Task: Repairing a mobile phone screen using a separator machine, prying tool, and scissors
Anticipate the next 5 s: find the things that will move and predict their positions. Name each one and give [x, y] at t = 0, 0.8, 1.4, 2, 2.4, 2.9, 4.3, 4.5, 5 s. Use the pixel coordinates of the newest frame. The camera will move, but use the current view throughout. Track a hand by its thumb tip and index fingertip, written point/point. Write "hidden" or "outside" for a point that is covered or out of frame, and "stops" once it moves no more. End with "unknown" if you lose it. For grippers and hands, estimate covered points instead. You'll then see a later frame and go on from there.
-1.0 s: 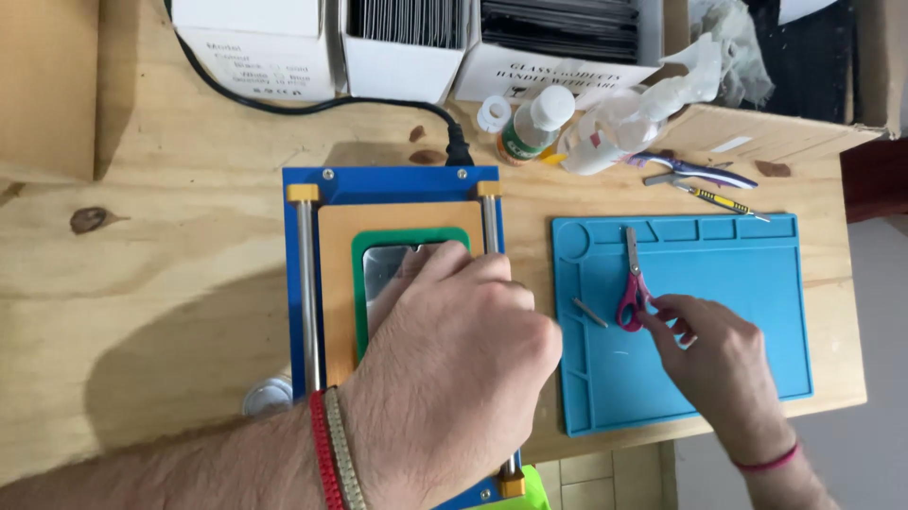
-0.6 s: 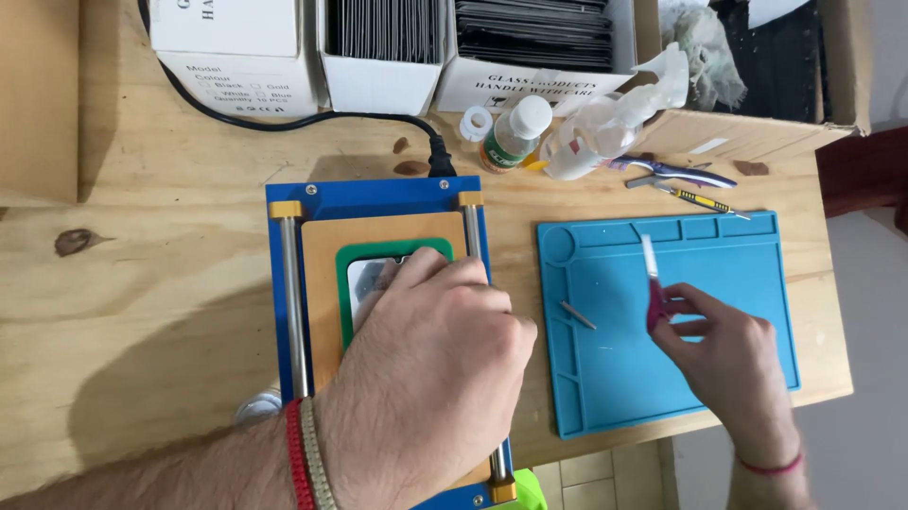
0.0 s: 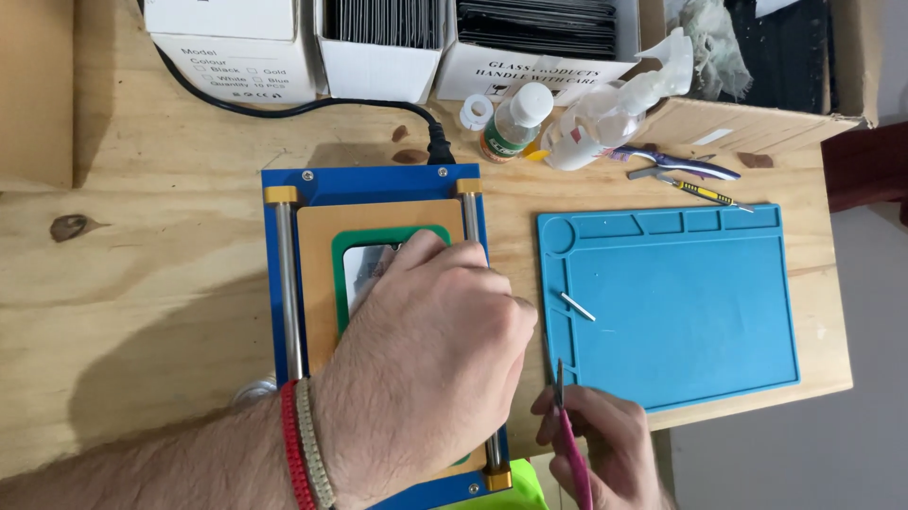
pink-handled scissors: [566, 432] [559, 385] [642, 293] [624, 290] stops
left hand: [501, 332]/[485, 372] [492, 347]/[484, 383] [492, 337]/[482, 375] [502, 336]/[487, 373] [515, 329]/[497, 362] [494, 344]/[495, 364] [487, 348]/[489, 380] stops
right hand: [554, 459]/[535, 420] [544, 412]/[536, 396] [658, 312]/[658, 290] [662, 316]/[658, 284] [546, 368]/[551, 318] [566, 334]/[555, 326] [538, 325]/[538, 346] [537, 317]/[537, 343] [533, 336]/[535, 333]

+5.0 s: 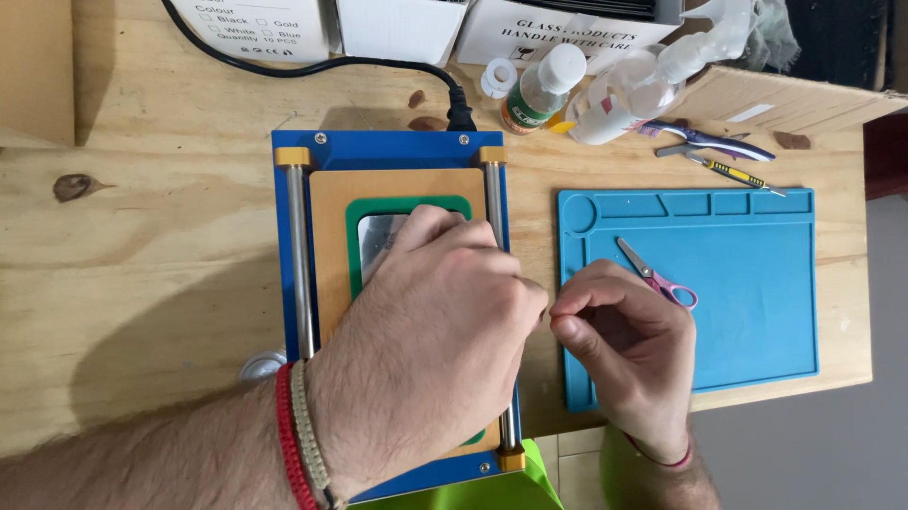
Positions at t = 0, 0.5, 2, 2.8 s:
left hand: [503, 328]/[501, 353] [480, 332]/[482, 358] [520, 309]/[490, 360] [500, 328]/[495, 373]
right hand: [557, 318]/[558, 315] [591, 304]/[599, 293] [557, 322]/[572, 323] [554, 342]/[575, 325]

